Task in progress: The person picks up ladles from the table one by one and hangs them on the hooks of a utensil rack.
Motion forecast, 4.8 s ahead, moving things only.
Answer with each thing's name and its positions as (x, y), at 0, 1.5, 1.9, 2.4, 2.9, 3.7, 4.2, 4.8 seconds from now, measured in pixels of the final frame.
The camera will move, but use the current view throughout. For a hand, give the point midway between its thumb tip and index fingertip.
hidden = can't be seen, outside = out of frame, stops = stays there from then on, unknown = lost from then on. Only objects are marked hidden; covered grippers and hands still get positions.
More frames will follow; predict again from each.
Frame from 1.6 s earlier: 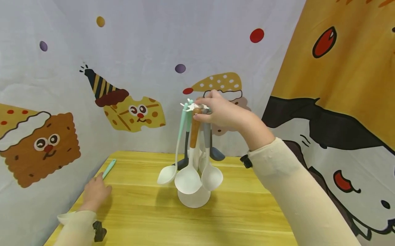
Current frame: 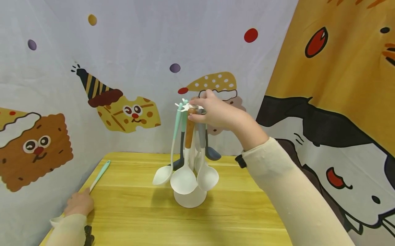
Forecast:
white ladle with mint-green handle: (92, 187) (105, 175) (112, 167) (121, 159) (130, 153) (143, 148) (150, 146) (158, 147)
left hand: (88, 192) (102, 180) (110, 173) (120, 164) (129, 158) (143, 155) (149, 154) (156, 156)

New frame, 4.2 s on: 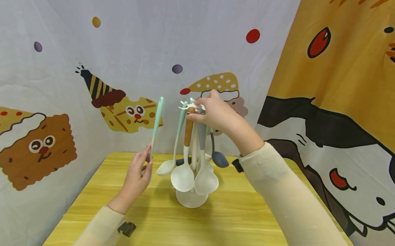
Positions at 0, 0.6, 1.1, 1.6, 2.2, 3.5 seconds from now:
white ladle with mint-green handle: (152, 146) (160, 148) (163, 147) (168, 148) (174, 147) (179, 146)
left hand: (151, 154) (158, 156) (162, 156) (165, 157) (171, 159) (172, 160)

